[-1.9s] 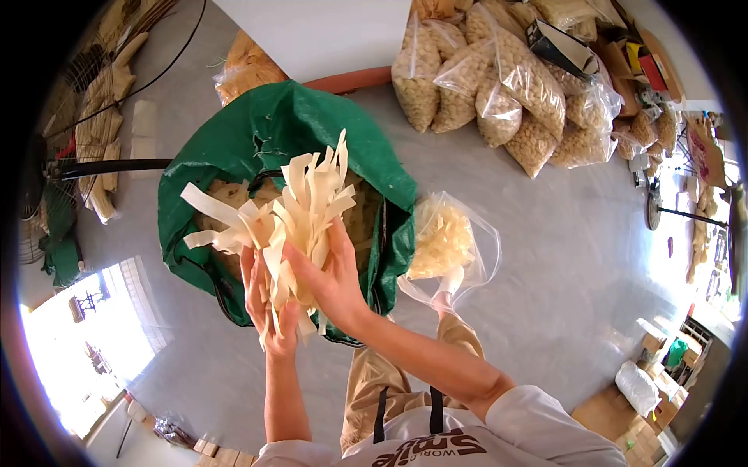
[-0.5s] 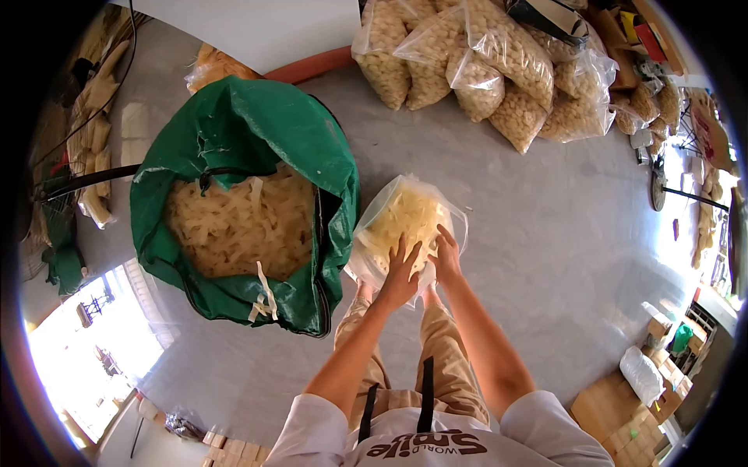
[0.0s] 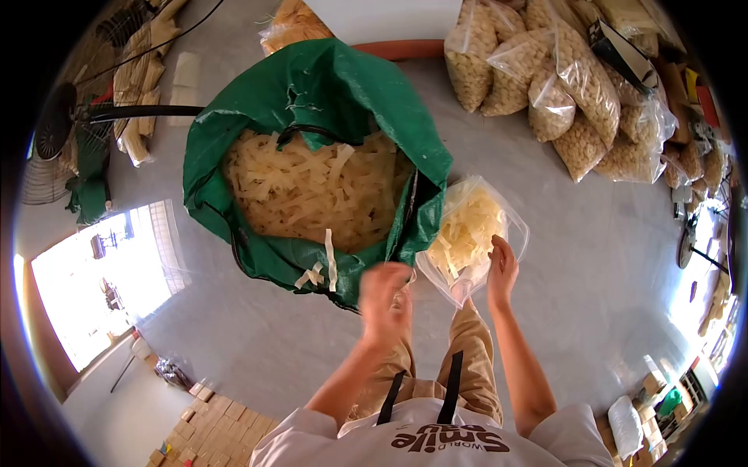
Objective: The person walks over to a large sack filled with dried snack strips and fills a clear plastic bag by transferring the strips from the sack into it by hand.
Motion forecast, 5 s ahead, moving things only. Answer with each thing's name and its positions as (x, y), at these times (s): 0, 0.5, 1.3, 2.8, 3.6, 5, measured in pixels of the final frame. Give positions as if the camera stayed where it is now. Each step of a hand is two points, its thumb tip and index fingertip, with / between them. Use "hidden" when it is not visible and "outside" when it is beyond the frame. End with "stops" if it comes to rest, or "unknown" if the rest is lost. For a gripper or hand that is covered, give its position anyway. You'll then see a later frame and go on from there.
bunch of dried snack strips: hidden hidden hidden hidden (328, 205) (312, 190)
long pale snack strip: (331, 259) (330, 238) hidden hidden hidden hidden
left hand: (403, 287)/(407, 270) (329, 267)/(308, 260) (251, 187)/(244, 175) (256, 191)/(234, 189) (309, 237)/(288, 198) (319, 233)/(286, 193)
right hand: (498, 248)/(496, 238) (340, 269)/(331, 248) (371, 187)/(373, 168) (357, 195)/(392, 166) (365, 207)/(381, 205) (326, 201)/(332, 186)

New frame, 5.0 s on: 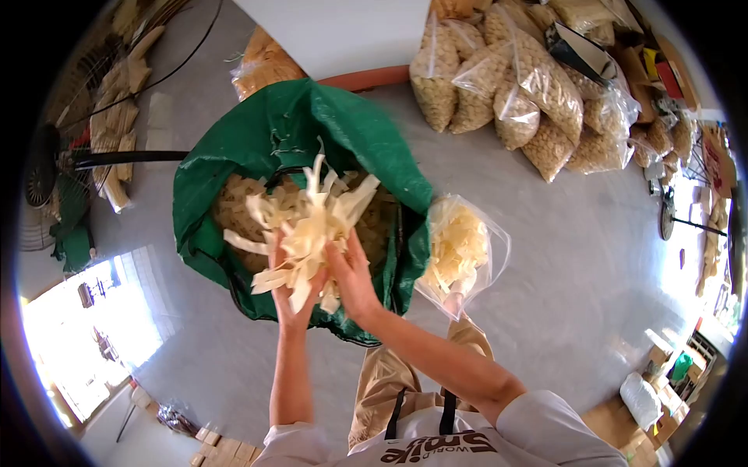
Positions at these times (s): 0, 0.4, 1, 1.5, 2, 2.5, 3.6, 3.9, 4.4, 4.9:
bunch of dried snack strips: (310, 231) (362, 284) (495, 262) (461, 251) hidden hidden hidden hidden hidden hidden
left hand: (321, 271)/(284, 236) (390, 308)/(321, 258) (500, 302)/(487, 258) (455, 287)/(455, 253) (429, 298)/(435, 289) (420, 332)/(426, 324) (409, 334)/(419, 321) (293, 252)/(279, 248) (307, 227)/(272, 204) (323, 237)/(297, 206)
right hand: (326, 241)/(328, 225) (380, 292)/(382, 258) (503, 285)/(503, 267) (477, 253)/(479, 243) (465, 267)/(466, 251) (419, 277)/(413, 261) (409, 289)/(399, 272) (344, 230)/(364, 206) (326, 209)/(340, 195) (325, 216)/(327, 213)

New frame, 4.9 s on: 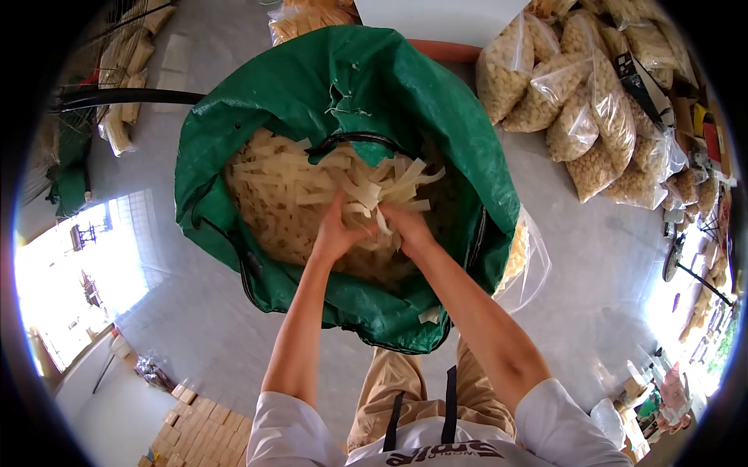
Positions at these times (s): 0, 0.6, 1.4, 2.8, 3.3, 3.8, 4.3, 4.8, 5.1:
clear plastic bag: (524, 259) (524, 259) (524, 259) (503, 265) (492, 265) (495, 260) (497, 256) (508, 257) (518, 263)
bunch of dried snack strips: (374, 198) (399, 246) (549, 368) (507, 263) hidden hidden hidden hidden hidden
left hand: (372, 228)/(342, 183) (385, 299)/(363, 245) (517, 409)/(522, 363) (467, 291)/(453, 268) (454, 281)/(453, 295) (455, 288)/(449, 301) (464, 279)/(460, 283) (464, 294)/(460, 295) (484, 349)/(488, 337)
right hand: (379, 204)/(378, 199) (392, 281)/(396, 259) (544, 404)/(549, 360) (522, 290)/(535, 269) (538, 283)/(537, 285) (541, 285)/(537, 291) (543, 279)/(540, 284) (545, 271)/(548, 259) (542, 262)/(540, 254)

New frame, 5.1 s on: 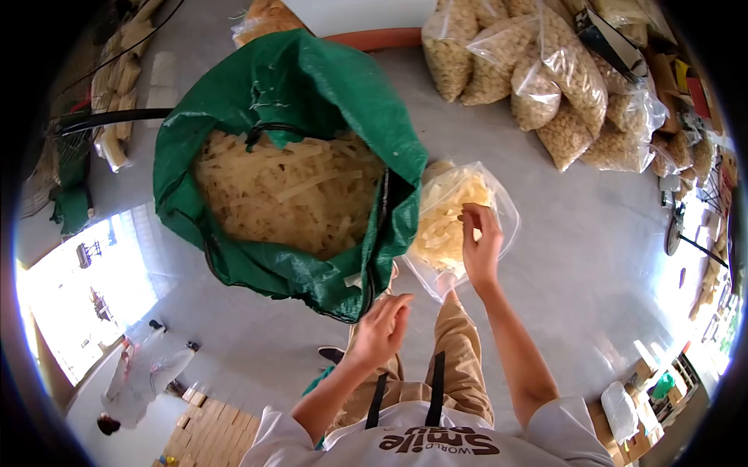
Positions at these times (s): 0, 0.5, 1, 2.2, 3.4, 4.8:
bunch of dried snack strips: hidden hidden (289, 225) (289, 215) (278, 247) (471, 227)
left hand: (405, 310)/(407, 296) (251, 219)/(243, 231) (247, 220)/(252, 237) (279, 213)/(274, 211) (285, 310)/(244, 259) (456, 261)/(468, 231)
right hand: (469, 216)/(466, 208) (320, 215)/(342, 198) (295, 223)/(326, 191) (297, 230)/(311, 215) (319, 307)/(326, 244) (481, 256)/(492, 234)

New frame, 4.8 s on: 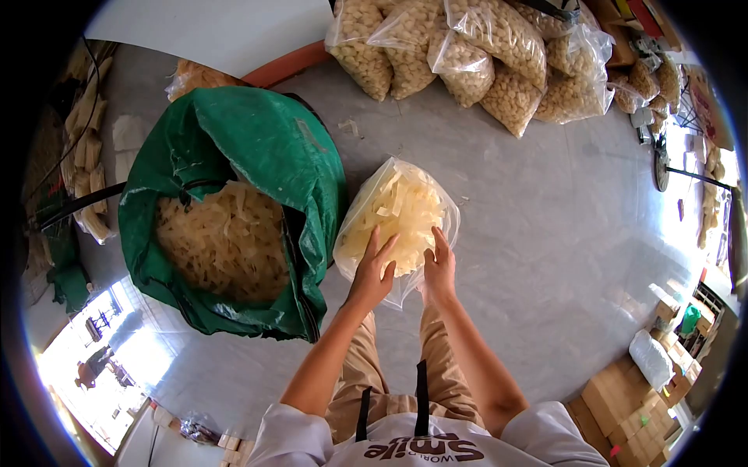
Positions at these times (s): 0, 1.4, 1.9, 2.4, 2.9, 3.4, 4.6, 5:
bunch of dried snack strips: hidden hidden (235, 239) (247, 248) (240, 229) (207, 244) (433, 265) (411, 222)
left hand: (396, 266)/(397, 234) (207, 231)/(173, 202) (242, 271)/(225, 240) (228, 250)/(209, 247) (236, 252)/(227, 241) (207, 281)/(205, 264) (402, 319)/(395, 287) (389, 250)/(381, 231)
right hand: (428, 254)/(435, 227) (237, 219)/(254, 185) (235, 250)/(233, 227) (246, 242)/(265, 219) (239, 267)/(243, 247) (218, 292)/(220, 266) (404, 325)/(403, 318) (392, 267)/(397, 254)

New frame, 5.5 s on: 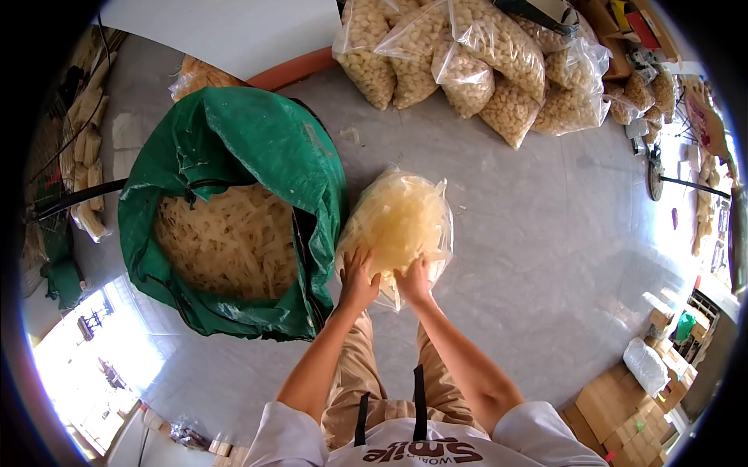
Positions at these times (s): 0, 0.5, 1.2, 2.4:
clear plastic bag: (397, 233) (396, 235) (397, 216) (400, 230)
single pale snack strip: (457, 208) (457, 208) (443, 191) hidden
left hand: (372, 276)/(371, 251) (355, 284)/(353, 261) (389, 266)/(388, 238) (412, 303)/(416, 276)
right hand: (395, 268)/(428, 245) (460, 253)/(456, 244) (451, 216)/(447, 207) (444, 271)/(447, 264)

